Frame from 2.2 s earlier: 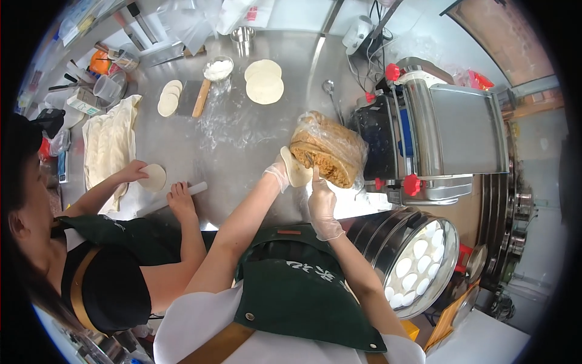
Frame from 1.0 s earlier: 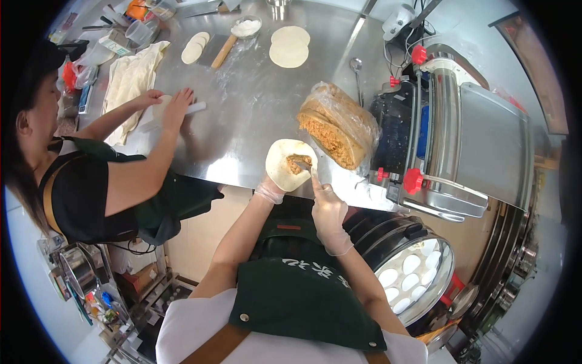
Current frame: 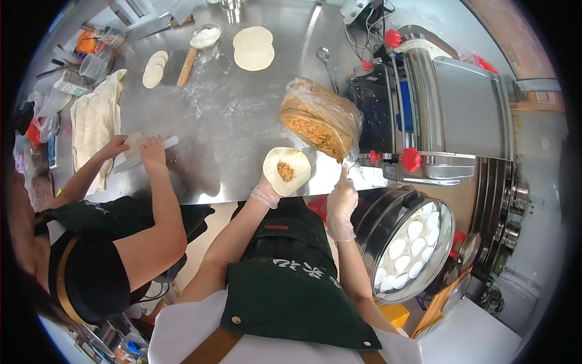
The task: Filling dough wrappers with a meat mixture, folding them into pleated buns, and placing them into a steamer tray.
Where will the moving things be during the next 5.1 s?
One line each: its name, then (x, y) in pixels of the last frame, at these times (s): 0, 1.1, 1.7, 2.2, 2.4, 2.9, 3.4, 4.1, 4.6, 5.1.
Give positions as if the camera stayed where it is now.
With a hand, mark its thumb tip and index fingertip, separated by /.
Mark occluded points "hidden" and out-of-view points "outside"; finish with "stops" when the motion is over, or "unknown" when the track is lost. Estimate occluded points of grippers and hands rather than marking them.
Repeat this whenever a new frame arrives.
dough wrapper / filled bun: (286, 171) (312, 165) (306, 170) (303, 168) (305, 167) (305, 169) (302, 166) stops
metal spoon: (344, 167) (337, 164) (322, 172) (324, 171) (323, 168) (323, 175) (320, 178) (328, 174) (324, 159) (318, 175)
left hand: (279, 156)/(294, 153) (333, 165)/(334, 159) (311, 155)/(318, 156) (318, 168)/(323, 162) (317, 162)/(324, 159) (303, 152)/(316, 154) (296, 147)/(311, 149) (300, 150)/(313, 146) (304, 148)/(318, 147) (298, 143)/(313, 143)
right hand: (340, 186)/(345, 166) (340, 188)/(342, 167) (327, 197)/(327, 178) (327, 194)/(326, 177) (327, 195)/(327, 174) (323, 197)/(325, 181) (326, 198)/(325, 184) (331, 195)/(329, 178) (330, 187)/(330, 162) (329, 198)/(326, 180)

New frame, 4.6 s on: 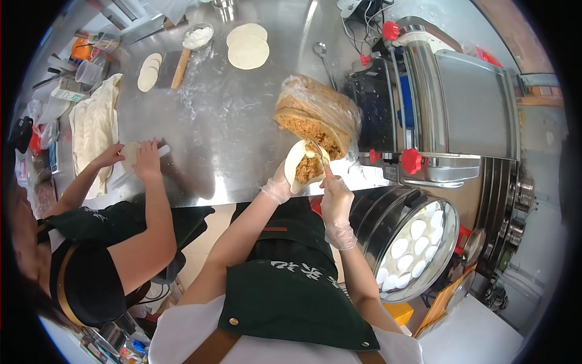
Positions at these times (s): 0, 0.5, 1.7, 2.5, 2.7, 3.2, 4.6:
dough wrapper / filled bun: (305, 166) (301, 163) (289, 170) (296, 168) (294, 167) (304, 160) (297, 160)
metal spoon: (322, 159) (316, 175) (331, 168) (333, 170) (334, 167) (338, 165) (322, 171)
left hand: (301, 148)/(316, 146) (295, 143)/(311, 143) (282, 155)/(294, 152) (291, 150)/(304, 150) (288, 151)/(301, 150) (303, 142)/(310, 145) (288, 138)/(307, 137)
right hand: (328, 187)/(328, 163) (328, 199)/(324, 181) (330, 186)/(331, 175) (333, 185)/(332, 175) (332, 185)/(334, 175) (336, 185)/(338, 171) (326, 201)/(325, 178)

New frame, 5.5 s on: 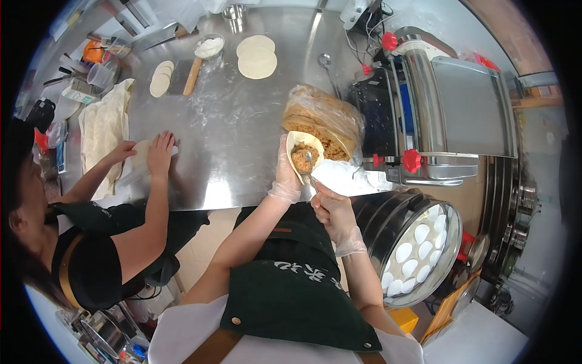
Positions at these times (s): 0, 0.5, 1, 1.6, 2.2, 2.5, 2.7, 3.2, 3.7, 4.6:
dough wrapper / filled bun: (304, 155) (276, 166) (278, 167) (283, 167) (295, 164) (300, 162) (301, 162) (302, 159) (302, 160) (296, 161)
metal spoon: (310, 173) (336, 152) (340, 149) (347, 150) (353, 157) (331, 166) (320, 172) (321, 174) (320, 180) (326, 171)
left hand: (283, 139)/(303, 134) (263, 152)/(278, 147) (266, 155)/(280, 148) (271, 154)/(286, 147) (285, 149)/(299, 144) (292, 146)/(306, 140) (290, 145)/(305, 139) (291, 141)/(309, 139) (291, 141)/(307, 138) (288, 144)/(304, 141)
right hand: (319, 197)/(312, 186) (340, 173)/(339, 152) (345, 168)/(343, 149) (354, 172)/(351, 150) (353, 174)/(353, 159) (335, 189)/(333, 169) (328, 199)/(325, 177) (325, 201)/(323, 181) (333, 204)/(322, 186) (328, 198)/(325, 178)

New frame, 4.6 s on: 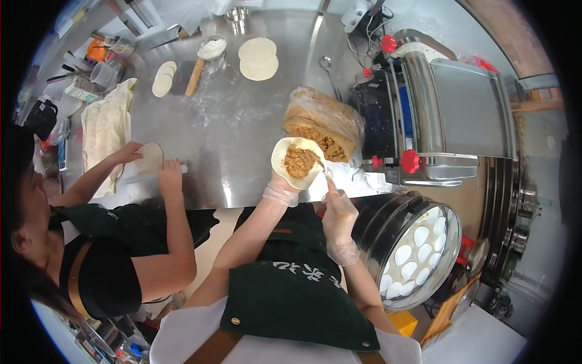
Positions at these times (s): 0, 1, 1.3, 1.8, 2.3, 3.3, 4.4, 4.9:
dough wrapper / filled bun: (296, 162) (276, 173) (289, 175) (295, 175) (295, 176) (296, 181) (306, 185) (303, 187)
left hand: (288, 145)/(304, 142) (262, 160)/(279, 153) (272, 160)/(293, 152) (280, 156)/(311, 148) (279, 160)/(307, 149) (283, 166)/(306, 148) (266, 151)/(320, 158) (316, 196)/(315, 171)
right hand: (328, 199)/(325, 179) (330, 187)/(340, 175) (316, 201)/(329, 188) (317, 200)/(327, 193) (322, 195)/(326, 190) (323, 197)/(330, 191) (334, 200)/(339, 189) (328, 200)/(336, 189)

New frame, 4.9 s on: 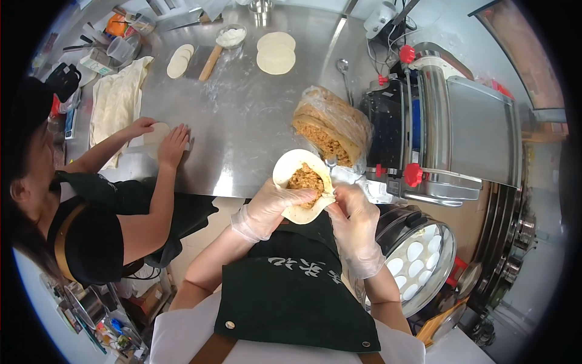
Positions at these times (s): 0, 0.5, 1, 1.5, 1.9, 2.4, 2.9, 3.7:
dough wrapper / filled bun: (303, 185) (305, 190) (309, 194) (313, 195) (314, 195) (309, 191) (306, 187) (313, 193)
left hand: (314, 195)/(317, 170) (318, 200)/(321, 177) (323, 196)/(327, 185) (325, 195)/(329, 183) (320, 193)/(332, 182) (309, 186)/(318, 163) (314, 189)/(318, 164) (323, 195)/(329, 182)

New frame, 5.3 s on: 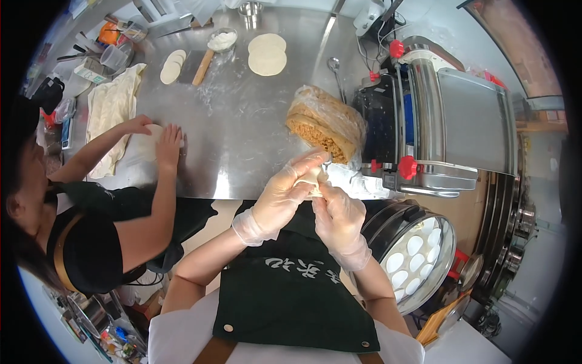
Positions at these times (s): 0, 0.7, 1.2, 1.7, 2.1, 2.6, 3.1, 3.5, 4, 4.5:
dough wrapper / filled bun: (310, 182) (316, 182) (318, 179) (311, 183) (315, 187) (328, 209) (341, 192) (347, 208) (340, 202) (278, 217)
left hand: (314, 185)/(325, 161) (317, 184)/(326, 161) (315, 188)/(324, 158) (294, 171)/(320, 149) (304, 156)/(331, 170) (365, 184)/(361, 210) (316, 163)/(362, 172) (332, 166)/(370, 186) (310, 205)/(346, 175) (257, 193)/(294, 194)
right hand: (318, 196)/(324, 181) (320, 191)/(326, 182) (317, 196)/(324, 186) (324, 197)/(329, 193) (327, 203)/(337, 192) (340, 227)/(338, 223) (347, 210)/(361, 192) (346, 221)/(358, 213) (341, 213)/(356, 203) (271, 231)/(286, 199)

